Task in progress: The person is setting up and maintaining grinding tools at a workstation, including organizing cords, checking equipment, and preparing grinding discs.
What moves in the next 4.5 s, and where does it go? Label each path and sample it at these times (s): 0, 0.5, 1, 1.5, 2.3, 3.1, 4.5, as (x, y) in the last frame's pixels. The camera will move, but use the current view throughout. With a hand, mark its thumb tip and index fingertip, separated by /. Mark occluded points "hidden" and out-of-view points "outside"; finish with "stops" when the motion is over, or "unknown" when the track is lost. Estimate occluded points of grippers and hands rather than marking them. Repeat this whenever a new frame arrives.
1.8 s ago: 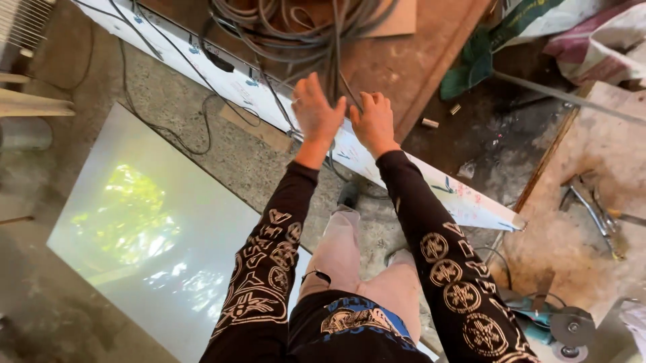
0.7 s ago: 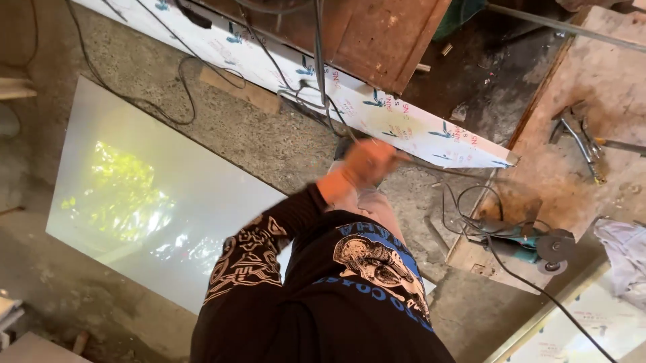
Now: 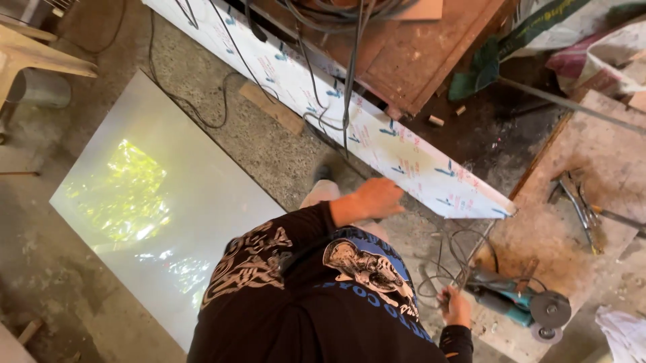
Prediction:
coiled welding cable with electrode holder: (338, 12) (338, 12) outside outside outside (488, 177) outside
orange portable welding machine: hidden outside outside outside outside (407, 71) (564, 242)
left hand: (403, 213)/(392, 201) (305, 123)/(299, 117) outside outside outside (448, 62)/(434, 68) (597, 259)/(575, 253)
right hand: (452, 282)/(448, 285) (403, 81)/(421, 73) outside/(416, 1) (390, 12)/(418, 14) outside (483, 221)/(497, 223) (623, 285)/(634, 303)

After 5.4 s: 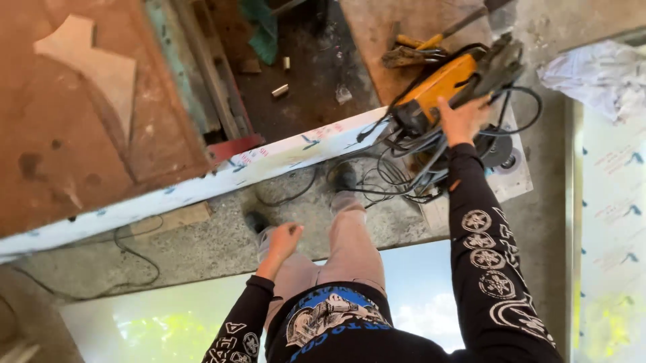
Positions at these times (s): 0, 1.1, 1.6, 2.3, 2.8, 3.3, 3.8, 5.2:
coiled welding cable with electrode holder: (487, 86) (435, 136) (435, 136) (435, 136) hidden hidden hidden hidden
notched flat cardboard template: (96, 66) (106, 39) (72, 121) hidden hidden hidden hidden hidden
white power strip: outside outside outside outside outside outside (69, 281) (161, 228)
left hand: (303, 227)/(297, 227) (168, 329)/(177, 331) (157, 315)/(167, 316) (128, 358)/(138, 359) (71, 353)/(84, 353) outside outside outside
right hand: (440, 99)/(490, 96) (138, 83)/(148, 84) (116, 158)/(112, 153) (69, 259)/(73, 257) outside outside (27, 312)/(28, 302) outside

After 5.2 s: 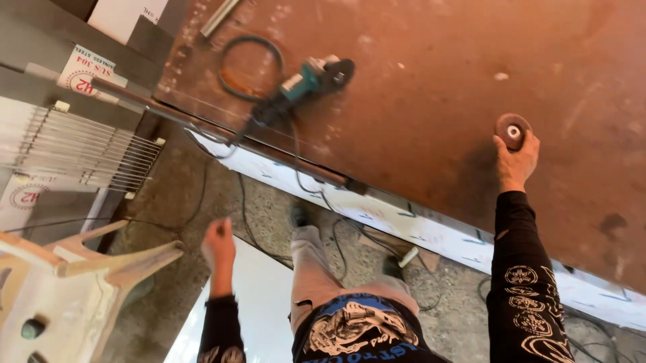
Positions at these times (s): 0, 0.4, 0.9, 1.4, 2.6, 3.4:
round brown abrasive disc: (513, 132) outside hidden hidden hidden hidden
metal-handled ball-peen hammer: (222, 15) (222, 15) (222, 15) outside (353, 181) (465, 191)
left hand: (233, 223)/(230, 228) (209, 84)/(209, 78) (217, 17)/(210, 12) (251, 17)/(239, 16) (335, 209)/(327, 214) (318, 259)/(310, 257)
right hand: (494, 137)/(524, 128) (373, 8)/outside (399, 67)/(428, 62) (398, 68)/(428, 60) (381, 210)/(377, 209) (454, 186)/(460, 194)

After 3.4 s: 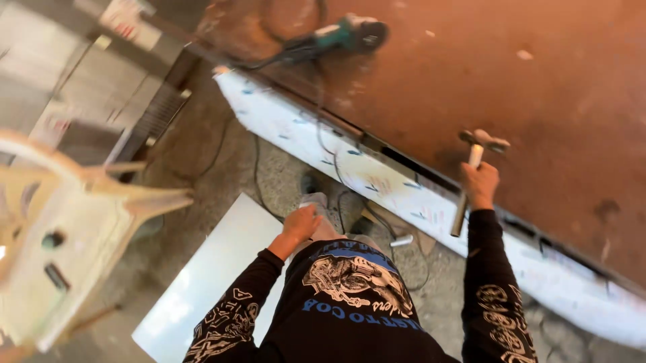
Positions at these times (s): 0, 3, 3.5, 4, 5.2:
metal-handled ball-peen hammer: (471, 171) hidden hidden hidden (486, 141)
left hand: (323, 216)/(315, 213) outside outside outside outside

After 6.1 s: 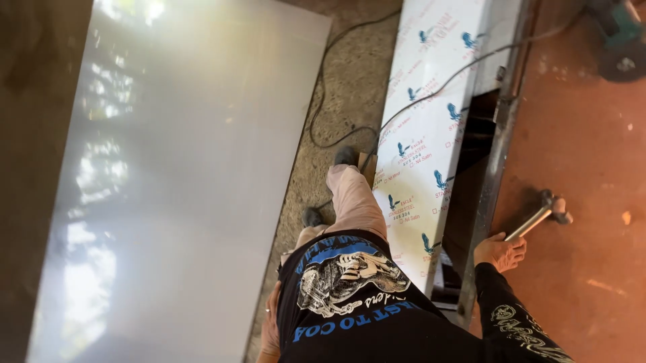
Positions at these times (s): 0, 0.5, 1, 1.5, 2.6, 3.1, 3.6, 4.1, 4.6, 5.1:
metal-handled ball-peen hammer: (535, 219) (532, 213) (514, 54) outside outside outside outside outside outside outside
teal corded angle grinder: (616, 30) (616, 30) (616, 30) (616, 30) outside outside outside outside outside outside
left hand: (294, 310)/(288, 287) (277, 172)/(260, 151) (450, 14)/(440, 11) outside outside outside outside outside outside outside
right hand: (501, 234)/(522, 240) (499, 227)/(507, 237) (480, 83)/(478, 90) outside/(592, 8) outside outside outside outside outside outside

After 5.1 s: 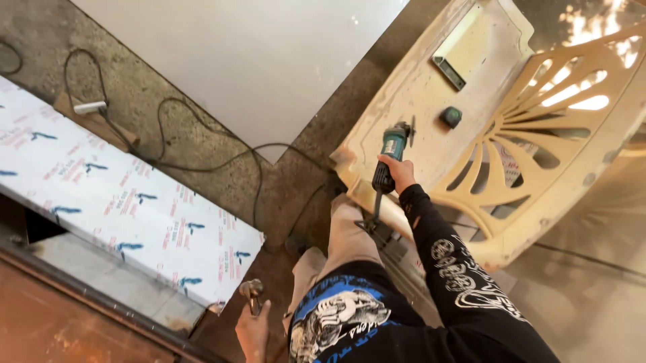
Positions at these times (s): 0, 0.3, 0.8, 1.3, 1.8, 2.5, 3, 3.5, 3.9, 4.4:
metal-handled ball-peen hammer: (253, 299) (289, 281) (306, 281) (314, 272) (290, 293) (313, 194) (402, 124) (405, 136) (385, 137) (385, 137)
teal corded angle grinder: (393, 151) (428, 145) (420, 149) (415, 153) (408, 156) stops
left hand: (267, 301)/(257, 308) (299, 286)/(291, 291) (315, 289)/(307, 293) (323, 280)/(314, 285) (301, 294)/(292, 298) (297, 309)/(310, 287) (285, 315)/(332, 309) (293, 225)/(303, 224) (233, 301)/(224, 306) (165, 329)/(131, 346)
right hand: (379, 160)/(385, 167) (409, 136)/(418, 153) (399, 145)/(415, 162) (395, 150)/(393, 157) (378, 164)/(390, 160) (325, 220)/(332, 226) (392, 148)/(392, 149) (389, 148)/(388, 151) (372, 157)/(373, 160) (363, 198)/(372, 195)

